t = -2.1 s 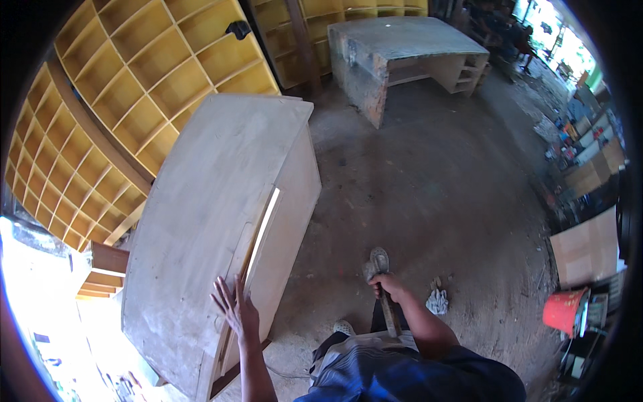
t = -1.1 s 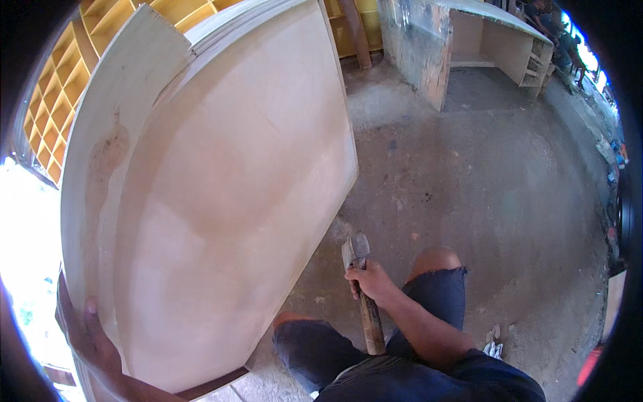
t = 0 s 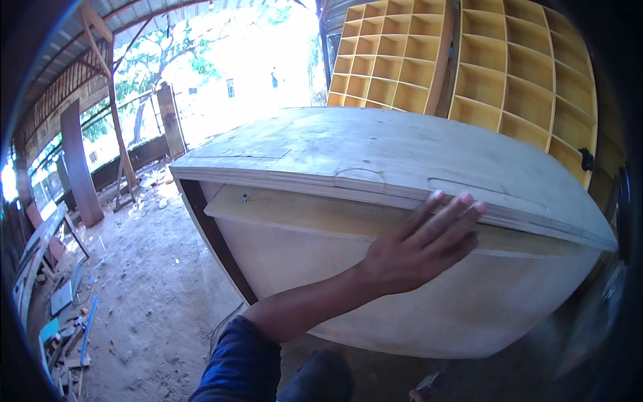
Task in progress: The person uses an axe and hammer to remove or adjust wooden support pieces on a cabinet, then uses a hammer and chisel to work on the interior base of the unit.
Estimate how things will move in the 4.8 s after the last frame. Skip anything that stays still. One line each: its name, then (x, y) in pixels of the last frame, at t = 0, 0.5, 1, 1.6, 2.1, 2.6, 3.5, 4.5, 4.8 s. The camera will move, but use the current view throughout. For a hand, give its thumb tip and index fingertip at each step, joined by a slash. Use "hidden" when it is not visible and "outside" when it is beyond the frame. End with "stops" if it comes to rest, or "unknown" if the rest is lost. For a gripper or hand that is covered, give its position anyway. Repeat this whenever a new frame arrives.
axe with wooden handle: (424, 387) (425, 388) (422, 393) (455, 362) (512, 333) (484, 285) (492, 288) hidden (591, 288)
light plywood plank: (372, 223) (329, 221) (325, 218) (312, 205) (343, 214) (360, 212) (425, 215) (546, 235) (551, 232)
left hand: (448, 254)/(471, 237) (447, 262)/(464, 241) (404, 262)/(429, 250) (412, 221)/(433, 184) (423, 212)/(442, 177) (417, 209)/(435, 183) (387, 192)/(425, 171) (540, 226)/(559, 212) (544, 225)/(563, 211)
right hand: (414, 390)/(414, 399) (417, 390)/(416, 395) (417, 389)/(418, 390) (446, 377)/(456, 359) (497, 326)/(512, 313) (467, 294)/(472, 293) (479, 289)/(487, 283) unknown

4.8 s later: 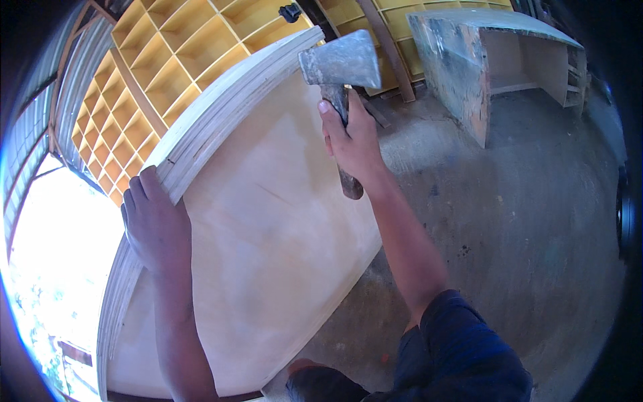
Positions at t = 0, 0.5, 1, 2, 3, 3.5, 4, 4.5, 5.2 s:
axe with wooden handle: (338, 98) (331, 208) (283, 281) outside (114, 393) (109, 396) (108, 390) (74, 361) (181, 317)
light plywood plank: (179, 189) (173, 205) (134, 311) (103, 356) (109, 357) (104, 349) (104, 326) (120, 348) (198, 372)
left hand: (168, 197)/(154, 171) (162, 207)/(144, 170) (127, 331)/(97, 319) (96, 340)/(85, 328) (97, 337)/(98, 333) (99, 330)/(105, 329) (105, 303)/(104, 307) (126, 340)/(116, 334) (211, 389)/(200, 387)
right hand: (322, 107)/(330, 102) (309, 223)/(307, 208) (276, 296)/(281, 292) outside/(100, 398) (116, 394)/(106, 386) (116, 399)/(105, 389) (110, 391)/(101, 383) (87, 376)/(80, 355) (140, 332)/(158, 265)

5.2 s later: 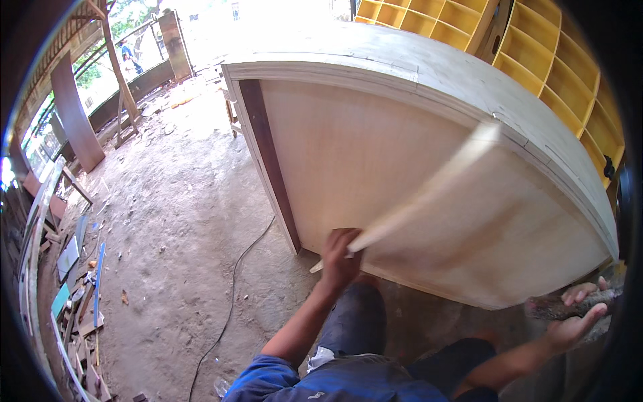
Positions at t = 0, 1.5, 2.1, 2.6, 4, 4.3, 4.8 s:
axe with wooden handle: (588, 304) (243, 222) (275, 174) (328, 264) (417, 293) (413, 294) (394, 291)
light plywood plank: (387, 223) (274, 153) (274, 148) (246, 196) (242, 194) (247, 175) (242, 158)
left hand: (363, 244)/(360, 230) (289, 187)/(274, 178) (287, 185)/(269, 184) (277, 221)/(272, 217) (268, 212)/(259, 211) (272, 199)/(262, 195) (270, 187)/(256, 180)
right hand: (603, 309)/(599, 276) (259, 212)/(253, 200) (286, 175)/(289, 162) (336, 273)/(343, 253) (412, 300)/(418, 305) (409, 300)/(412, 302) (390, 298)/(399, 292)

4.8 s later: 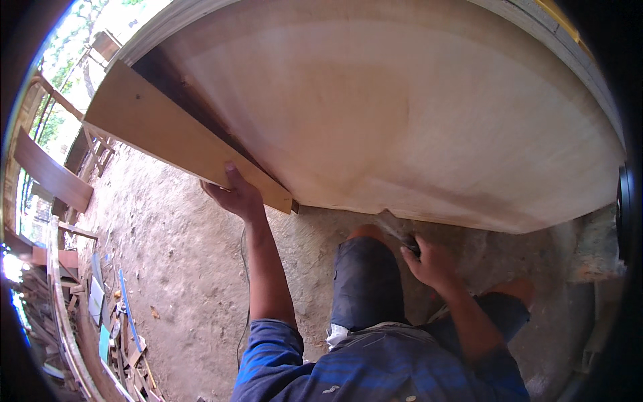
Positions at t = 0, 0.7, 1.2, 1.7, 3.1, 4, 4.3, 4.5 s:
axe with wooden handle: (407, 239) (289, 238) (279, 223) (282, 216) hidden hidden hidden hidden
light plywood plank: (186, 144) (184, 139) (209, 147) (209, 127) (108, 89) outside outside outside
left hand: (227, 163)/(211, 161) (225, 157)/(210, 157) (240, 170)/(222, 168) (238, 152)/(208, 151) (93, 189)/(79, 173) outside outside (341, 1)/outside
right hand: (404, 249)/(414, 239) (300, 239)/(296, 225) (285, 235)/(289, 213) (290, 225)/(295, 213) unknown

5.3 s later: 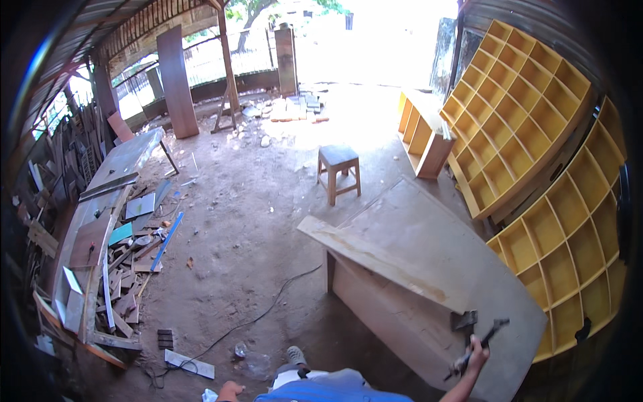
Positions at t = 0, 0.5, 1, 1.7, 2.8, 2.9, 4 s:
ball-peen hammer: (480, 345) (368, 247) (299, 184) (338, 158) (441, 165) (441, 167) (468, 218)
wide chisel with wooden handle: (466, 361) (360, 282) (295, 205) (317, 164) (434, 148) (436, 150) (488, 232)
left hand: (248, 387)/(239, 386) (246, 312)/(243, 310) (225, 288)/(221, 292) (282, 152)/(283, 152) (435, 141)/(440, 143) (437, 142)/(442, 144) (487, 229)/(485, 238)
right hand: (475, 339)/(475, 343) (358, 256)/(364, 254) (290, 190)/(296, 194) (334, 156)/(335, 163) (447, 167)/(438, 169) (448, 169)/(438, 173) (466, 213)/(462, 219)

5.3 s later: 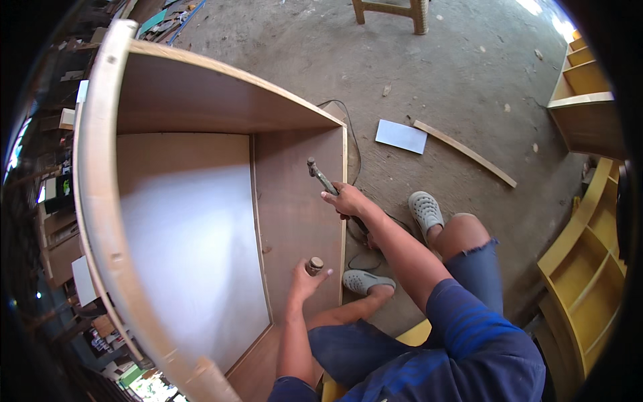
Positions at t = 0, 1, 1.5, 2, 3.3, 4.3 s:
ball-peen hammer: (335, 192) (325, 201) (316, 204) (304, 197) stops
wide chisel with wooden handle: (312, 267) (284, 213) (273, 181) stops
left hand: (331, 272)/(313, 273) (295, 214)/(293, 208) (280, 184)/(282, 175) (280, 181)/(280, 173) (280, 181)/(280, 170) (277, 181)/(277, 168)
right hand: (326, 198)/(334, 199) (318, 199)/(323, 203) (312, 206)/(314, 206) (302, 197)/(301, 199) (293, 198)/(294, 205) (295, 197)/(298, 203)

